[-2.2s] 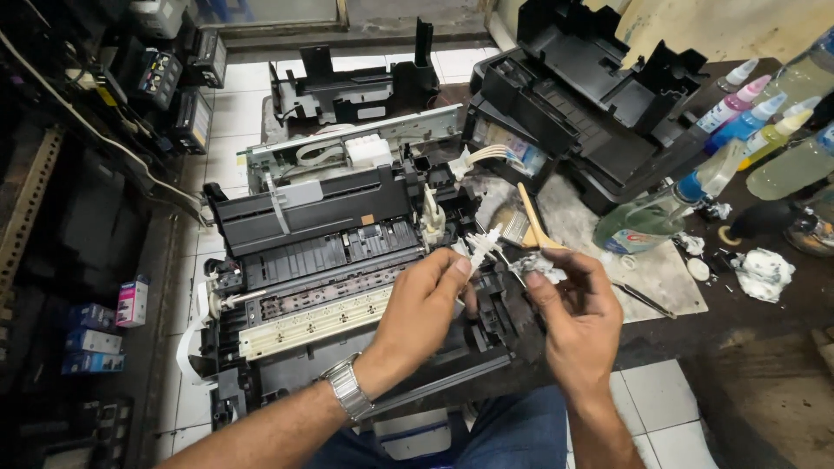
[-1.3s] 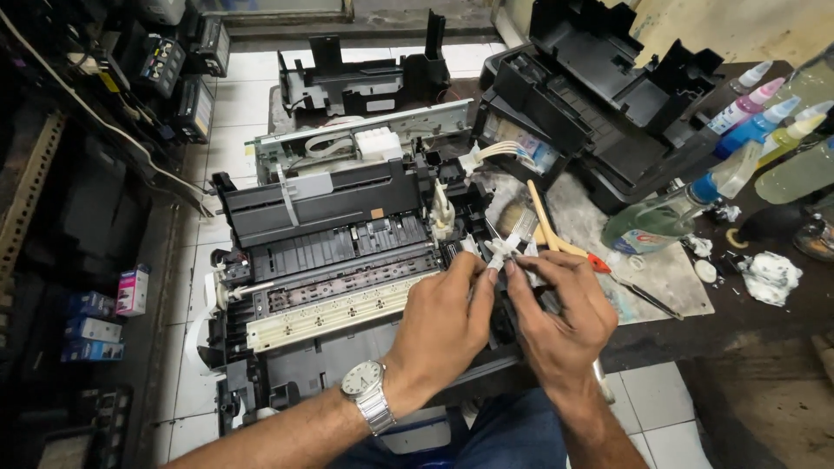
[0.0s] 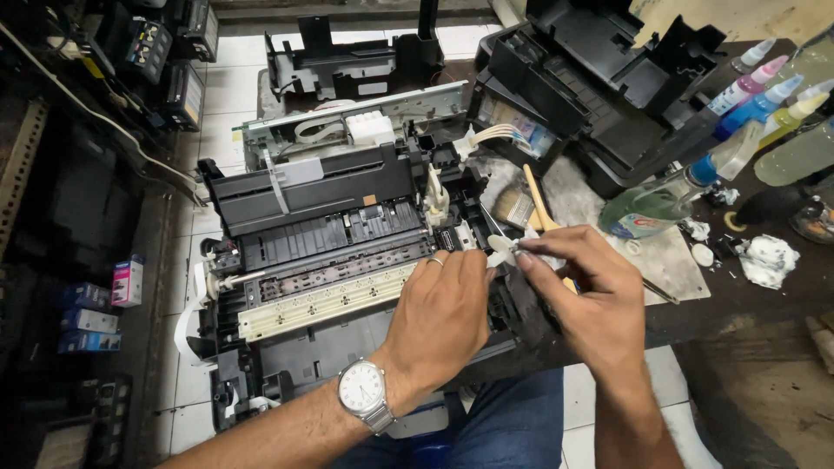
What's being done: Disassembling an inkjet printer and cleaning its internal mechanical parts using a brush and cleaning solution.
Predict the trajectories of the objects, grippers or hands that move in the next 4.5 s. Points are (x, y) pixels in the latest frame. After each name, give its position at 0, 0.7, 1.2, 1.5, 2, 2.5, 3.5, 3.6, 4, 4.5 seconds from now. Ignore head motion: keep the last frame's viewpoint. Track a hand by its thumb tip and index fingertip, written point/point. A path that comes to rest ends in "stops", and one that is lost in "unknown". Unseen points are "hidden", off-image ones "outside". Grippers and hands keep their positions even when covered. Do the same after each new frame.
white plastic roller shaft with gear and gray wheel: (496, 255) (507, 262) (509, 267) (509, 271) (491, 254) (501, 257) (512, 274) (512, 273) (500, 263) (494, 266)
small crumpled stained tissue: (540, 251) (572, 269) (544, 265) (545, 264) (641, 279) (626, 266) (640, 287) (607, 299) (538, 273) (531, 284)
left hand: (483, 271)/(479, 287) (487, 272)/(484, 284) (458, 299)/(497, 262) (464, 297)/(497, 269) (479, 263)/(479, 263) (483, 268)/(488, 266) (498, 277)/(504, 269) (500, 277)/(503, 271) (488, 275)/(492, 264) (479, 280)/(486, 267)
right hand: (523, 260)/(526, 244) (565, 282)/(572, 272) (535, 283)/(543, 269) (533, 280)/(541, 265) (625, 276)/(633, 265) (615, 281)/(651, 249) (633, 294)/(646, 279) (606, 312)/(626, 293) (532, 284)/(545, 262) (512, 286)/(524, 263)

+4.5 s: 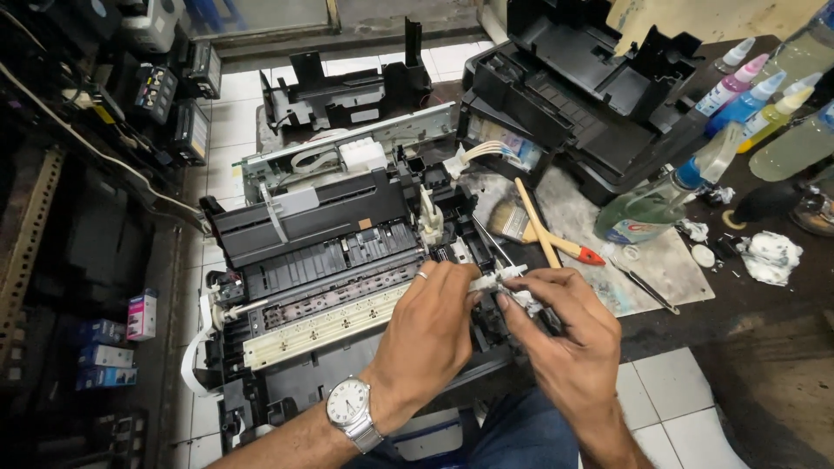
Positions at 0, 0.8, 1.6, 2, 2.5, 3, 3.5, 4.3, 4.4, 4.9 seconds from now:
white plastic roller shaft with gear and gray wheel: (485, 281) (489, 287) (491, 269) (480, 258) (476, 261) (466, 266) (480, 270) (568, 241) (564, 244) (564, 250)
small crumpled stained tissue: (521, 297) (527, 308) (584, 286) (604, 275) (588, 280) stops
long wooden-handled paintbrush: (550, 257) (550, 257) (550, 257) (550, 257) (550, 257) (550, 257) (605, 275) hidden outside outside
left hand: (471, 295)/(477, 283) (487, 298)/(490, 288) (479, 278)/(492, 279) (468, 267)/(474, 295) (468, 262)/(481, 283) (464, 257)/(475, 265) (481, 265)/(484, 257) (566, 236)/(566, 241) (564, 239)/(564, 233) (562, 246)/(565, 239)
right hand: (502, 300)/(512, 277) (512, 314)/(518, 293) (565, 291)/(575, 274) (594, 287)/(611, 264) (612, 284)/(619, 289) (602, 312)/(612, 324) (593, 357)/(597, 344) (656, 299)/(662, 285) (645, 290)/(648, 279) (624, 283)/(627, 277)

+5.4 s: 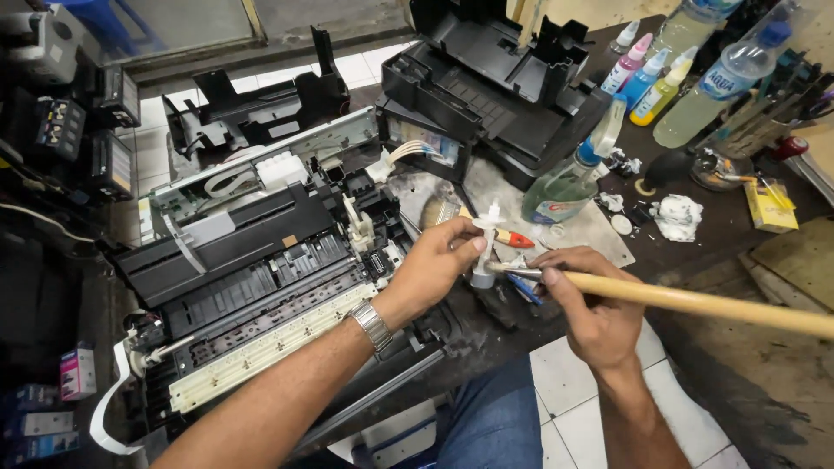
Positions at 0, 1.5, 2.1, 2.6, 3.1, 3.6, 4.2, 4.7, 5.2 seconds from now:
white plastic roller shaft with gear and gray wheel: (487, 245) (491, 247) (497, 236) (496, 230) (523, 234) (532, 226) (503, 235) (501, 240) (499, 241)
long wooden-handled paintbrush: (671, 300) (673, 336) (666, 325) (663, 327) (642, 333) (615, 348) (653, 344) (657, 315) (621, 351)
left hand: (487, 247)/(492, 237) (488, 246)/(491, 234) (491, 252)/(506, 226) (483, 260)/(498, 211) (475, 272)/(512, 221) (478, 253)/(520, 215) (503, 279)/(501, 214) (505, 287)/(498, 218) (511, 294)/(499, 225)
right hand: (543, 271)/(543, 271) (554, 276)/(557, 275) (550, 276)/(554, 277) (558, 265)/(558, 262) (574, 276)/(572, 268) (558, 293)/(560, 287) (564, 269)/(583, 272) (552, 270)/(569, 275) (554, 269)/(565, 269)

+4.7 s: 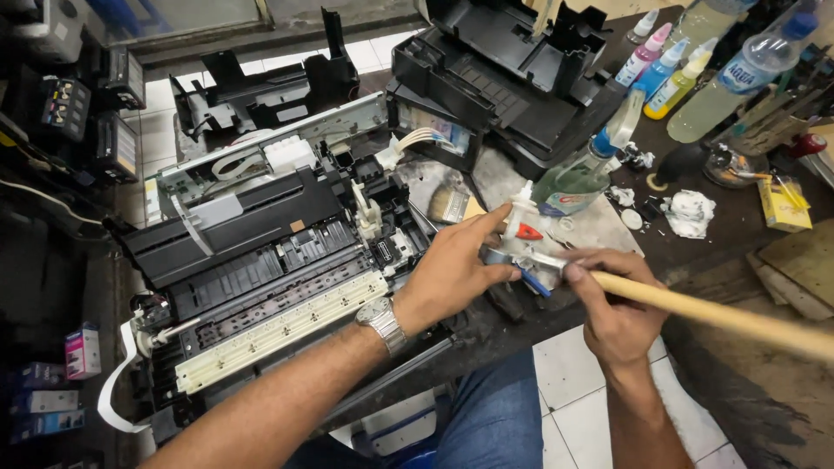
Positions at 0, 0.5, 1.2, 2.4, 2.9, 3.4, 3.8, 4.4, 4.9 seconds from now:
white plastic roller shaft with gear and gray wheel: (512, 227) (510, 227) (517, 223) (524, 219) (518, 215) (517, 214) (519, 215) (529, 227) (526, 235)
long wooden-handled paintbrush: (678, 304) (645, 337) (683, 335) (673, 338) (642, 361) (632, 356) (640, 354) (689, 251) (686, 283)
left hand: (515, 274)/(509, 204) (521, 281)/(511, 212) (515, 276)/(513, 191) (506, 273)/(521, 196) (508, 266)/(510, 183) (507, 266)/(512, 185) (507, 267)/(514, 187) (511, 272)/(528, 196) (520, 276)/(527, 193)
right hand: (564, 258)/(582, 263) (567, 257)/(579, 257) (575, 263)/(587, 265) (563, 276)/(577, 278) (553, 285)/(557, 282) (563, 283)/(561, 278) (570, 281)/(568, 275) (568, 244)/(569, 230) (548, 235)/(556, 234)

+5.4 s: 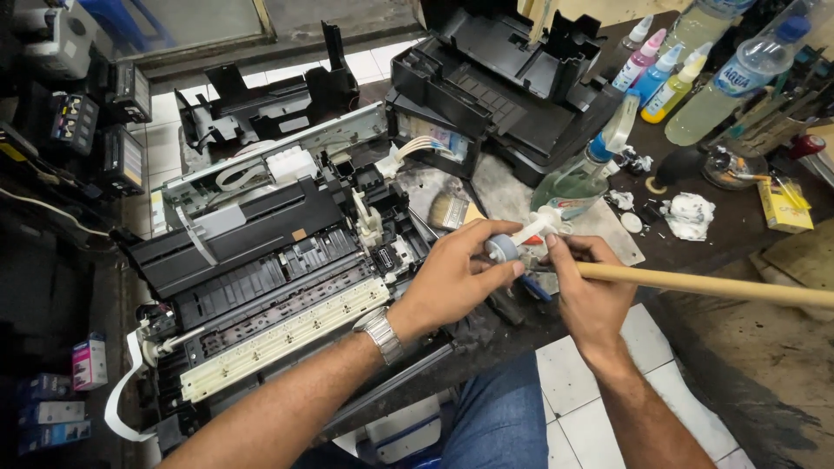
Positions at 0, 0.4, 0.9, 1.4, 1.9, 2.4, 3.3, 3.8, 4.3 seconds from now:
white plastic roller shaft with gear and gray wheel: (525, 234) (506, 219) (507, 221) (507, 219) (504, 227) (504, 227) (506, 225) stops
long wooden-handled paintbrush: (684, 283) (679, 305) (677, 329) (669, 342) (648, 353) (639, 342) (625, 352) (622, 351) (632, 349)
left hand: (519, 266)/(518, 220) (499, 259)/(488, 191) (489, 259)/(489, 194) (487, 262)/(490, 196) (489, 261)/(486, 194) (490, 258)/(489, 191) (491, 257)/(492, 194) (494, 262)/(496, 209) (496, 261)/(494, 227)
right hand: (550, 234)/(553, 240) (639, 274)/(620, 258) (609, 275)/(597, 270) (600, 289)/(587, 286) (593, 300)/(583, 288) (587, 296)/(578, 282) (590, 305)/(581, 294) (593, 304)/(586, 294) (598, 298)/(588, 293)

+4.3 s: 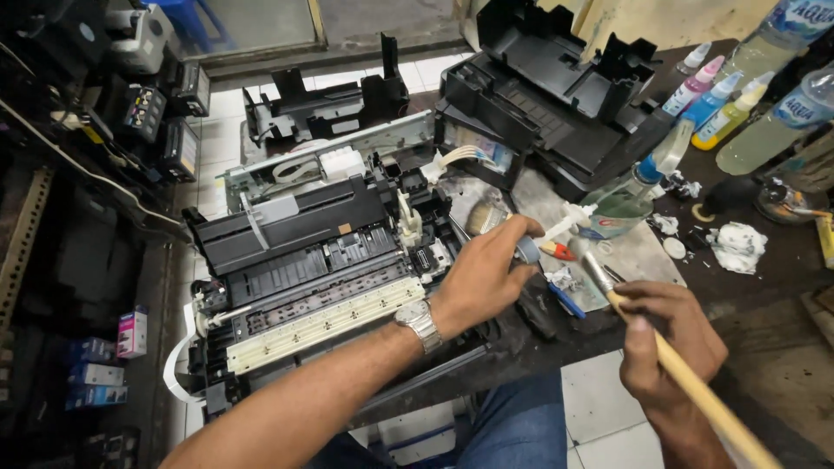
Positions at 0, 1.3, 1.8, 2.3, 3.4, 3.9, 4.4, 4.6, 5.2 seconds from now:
white plastic roller shaft with gear and gray wheel: (554, 232) (557, 231) (562, 235) (553, 221) (549, 222) (531, 215) (521, 208) stops
long wooden-handled paintbrush: (678, 370) (731, 354) (712, 373) (711, 381) (718, 349) (722, 355) (684, 364) (650, 378) (662, 373)
left hand: (538, 270)/(540, 238) (541, 262)/(537, 228) (536, 263)/(544, 230) (530, 252)/(535, 230) (511, 220)/(528, 231) (515, 213)/(523, 222) (522, 219)/(534, 193) (523, 220)/(540, 201) (529, 222)/(546, 213)
right hand: (645, 315)/(632, 310) (675, 322)/(700, 330) (642, 323)/(668, 333) (646, 331)/(675, 341) (662, 314)/(681, 313) (686, 328)/(707, 325) (648, 325)/(654, 325) (619, 340)/(623, 338) (624, 338)/(632, 338)

